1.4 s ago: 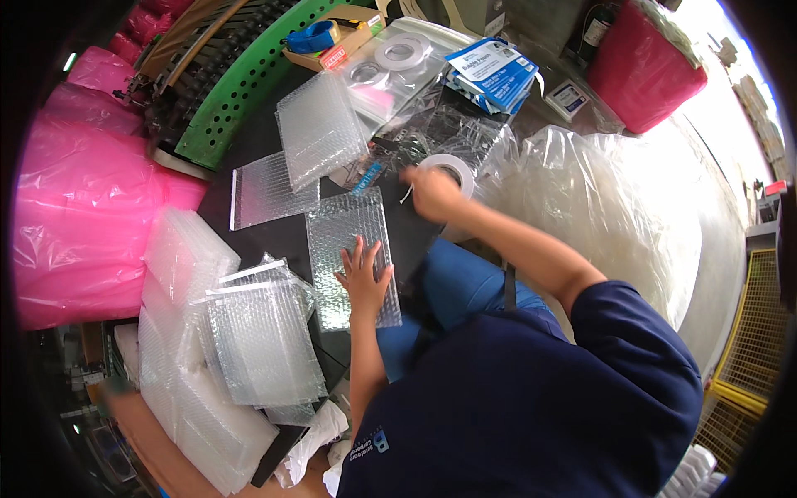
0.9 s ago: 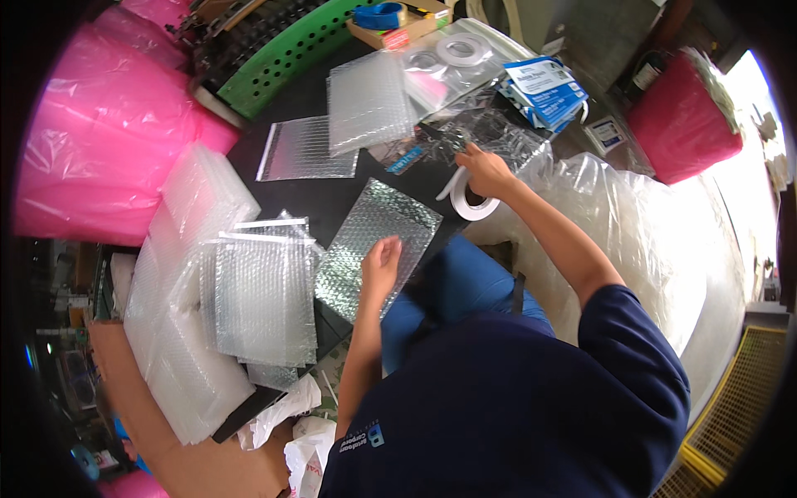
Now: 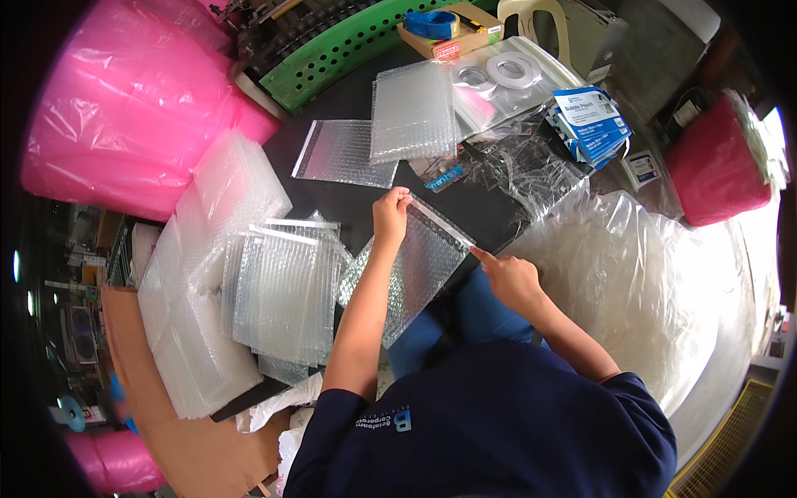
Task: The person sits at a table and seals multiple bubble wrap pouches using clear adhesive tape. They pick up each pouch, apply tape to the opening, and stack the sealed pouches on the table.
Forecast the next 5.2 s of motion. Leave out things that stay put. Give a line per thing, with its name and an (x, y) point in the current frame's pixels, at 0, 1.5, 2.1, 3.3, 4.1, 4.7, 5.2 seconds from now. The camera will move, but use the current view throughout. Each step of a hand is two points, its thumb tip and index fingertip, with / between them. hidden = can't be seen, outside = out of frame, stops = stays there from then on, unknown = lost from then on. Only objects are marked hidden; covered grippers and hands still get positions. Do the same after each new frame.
clear bubble wrap pouch: (407, 268) (409, 258) (397, 260) (284, 243) (307, 255) stops
clear bubble wrap pouch: hidden hidden hidden hidden (424, 195) (434, 262) (434, 262)
left hand: (406, 197)/(405, 190) (460, 223)/(441, 222) (455, 222)/(443, 221) (330, 232)/(311, 207) (389, 270)/(394, 249) (445, 204)/(452, 208) (431, 223)/(433, 220)
right hand: (487, 270)/(479, 250) (488, 265)/(481, 252) (460, 227)/(463, 222) (451, 213)/(445, 202) (477, 191)/(458, 190) (457, 215)/(459, 201) (479, 213)/(471, 193)

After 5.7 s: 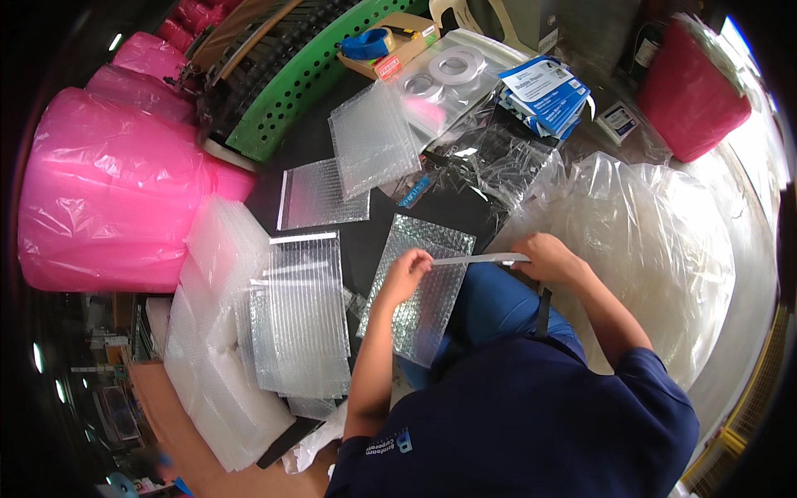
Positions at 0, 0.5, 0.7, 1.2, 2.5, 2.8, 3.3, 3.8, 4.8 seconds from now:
white tape roll: (528, 260) hidden hidden hidden (487, 216) (482, 216) (482, 216) (482, 216) (500, 245)
clear bubble wrap pouch: (417, 288) (417, 288) (417, 288) (417, 288) (401, 291) (401, 291) (392, 290) (259, 278) (301, 298)
clear bubble wrap pouch: hidden hidden hidden hidden hidden hidden hidden (373, 137) (411, 282)
left hand: (427, 263)/(426, 258) (394, 221)/(382, 205) (394, 220)/(384, 202) (396, 219)/(387, 200) (433, 226)/(426, 227) (435, 227)/(426, 229) (451, 275)/(417, 239) (292, 319)/(265, 281) (445, 298)/(438, 285)
right hand: (518, 264)/(506, 250) (494, 261)/(482, 246) (492, 258)/(479, 244) (494, 254)/(480, 242) (448, 219)/(446, 213) (445, 231)/(447, 228) (443, 218)/(440, 215) (408, 159)/(423, 156) (516, 233)/(501, 220)

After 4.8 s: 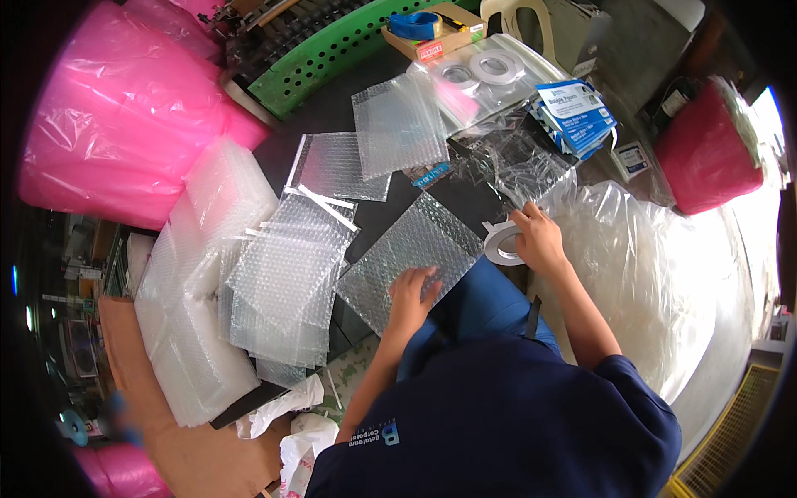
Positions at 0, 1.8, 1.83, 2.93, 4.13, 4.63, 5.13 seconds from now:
white tape roll: (507, 243) hidden hidden hidden hidden hidden (501, 205)
left hand: (440, 284)/(436, 271) (422, 198)/(417, 198) (422, 198)/(417, 198) (475, 247)/(456, 216) (477, 255)/(443, 208) (471, 240)/(439, 207) (446, 220)/(402, 198)
right hand: (523, 236)/(512, 220) (505, 275)/(489, 250) (505, 275)/(489, 249) (497, 271)/(491, 250) (496, 263)/(504, 278) (497, 262)/(499, 267) (494, 204)/(478, 202)

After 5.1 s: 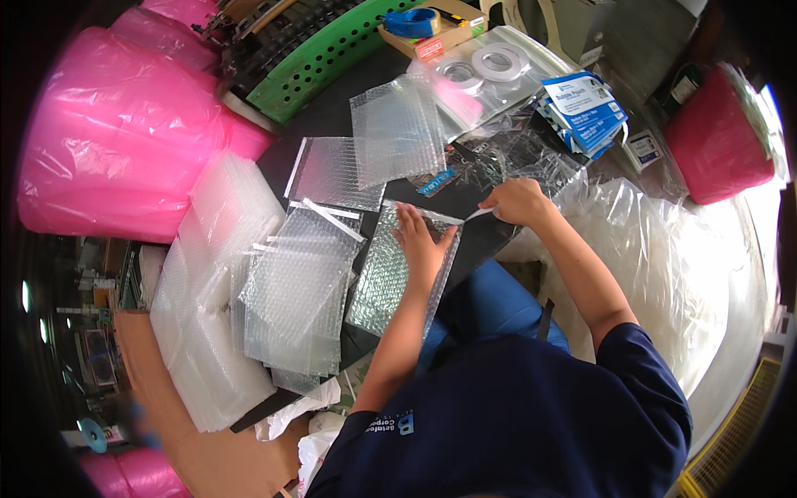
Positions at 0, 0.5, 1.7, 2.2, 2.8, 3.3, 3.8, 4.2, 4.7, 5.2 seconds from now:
white tape roll: (508, 213) hidden hidden (526, 190) (518, 197) (518, 197) (518, 197) (516, 201) (562, 230) (500, 277)
clear bubble wrap pouch: (402, 269) (401, 271) (404, 268) (405, 278) (405, 278) (406, 282) (275, 244) stops
clear bubble wrap pouch: hidden hidden hidden hidden hidden hidden (393, 132) (385, 135) (406, 276) (409, 288)
left hand: (453, 227)/(407, 206) (454, 234)/(407, 208) (462, 230)/(407, 205) (456, 223)/(433, 210) (456, 220)/(443, 218) (430, 303)/(433, 259) (402, 189)/(388, 156) (403, 164)/(405, 150) (404, 335)/(410, 323) (440, 266)/(447, 266)
right hand: (502, 210)/(485, 209) (487, 247)/(489, 251) (499, 241)/(496, 242) (486, 190)/(479, 188) (466, 220)/(466, 219) (476, 195)/(460, 194) (468, 187)/(459, 190) (518, 192)/(497, 178) (579, 215)/(569, 203) (521, 264)/(505, 252)

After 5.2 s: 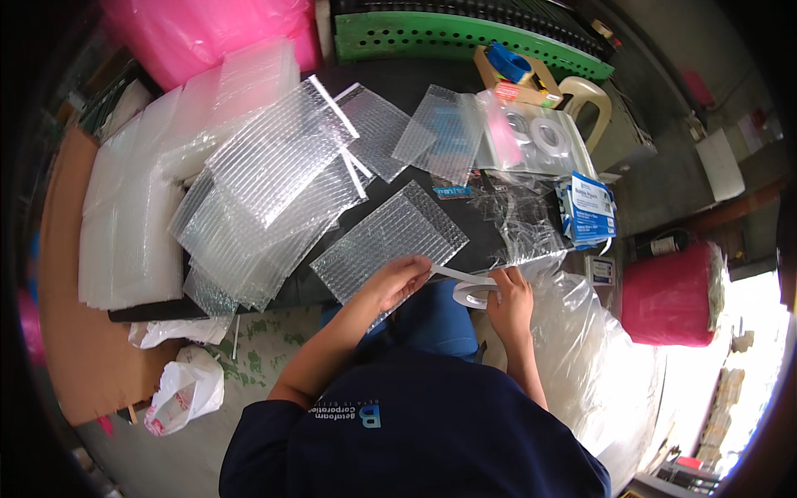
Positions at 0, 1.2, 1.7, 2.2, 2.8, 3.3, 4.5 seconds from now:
white tape roll: (478, 294) (487, 299) (487, 299) (496, 276) (505, 249) stops
left hand: (424, 259)/(428, 263) (436, 210)/(433, 209) (436, 209)/(432, 207) (443, 203)/(441, 195) (464, 241)/(455, 239) (459, 241)/(453, 236) (416, 290)/(433, 250)
right hand: (496, 293)/(490, 276) (484, 303)/(480, 281) (486, 301)/(481, 280) (483, 300)/(478, 279) (497, 235)/(494, 227) (465, 248)/(466, 244) (466, 246)/(467, 237)

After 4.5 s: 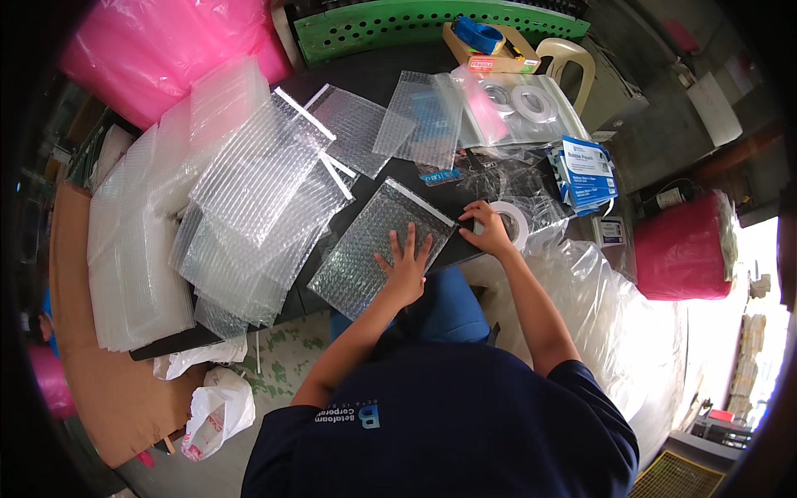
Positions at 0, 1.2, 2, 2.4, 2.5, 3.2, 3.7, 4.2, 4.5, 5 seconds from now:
white tape roll: (502, 228) (502, 228) (501, 233) (482, 271) (482, 277) hidden hidden hidden hidden (489, 269)
clear bubble wrap pouch: (381, 250) (375, 162) (269, 204) stops
clear bubble wrap pouch: (423, 120) (433, 120) (386, 252) (382, 260) (382, 260) (382, 260) (382, 260) (382, 260) (383, 254) (375, 246)
left hand: (421, 280)/(431, 238) (355, 243)/(360, 182) (421, 280)/(422, 259) (445, 259)/(450, 263) (442, 259)/(446, 259) (408, 197)/(403, 169) (407, 196)/(396, 168) (408, 197)/(399, 167) (429, 218)/(415, 191) (448, 225)/(412, 178)
right hand: (465, 230)/(464, 220) (458, 152)/(468, 149) (501, 228)/(486, 205) (493, 262)/(483, 251) (488, 270)/(478, 257) (464, 286)/(459, 266) (467, 284)/(462, 265) (466, 282)/(459, 264) (468, 281)/(458, 259) (473, 253)/(465, 239)

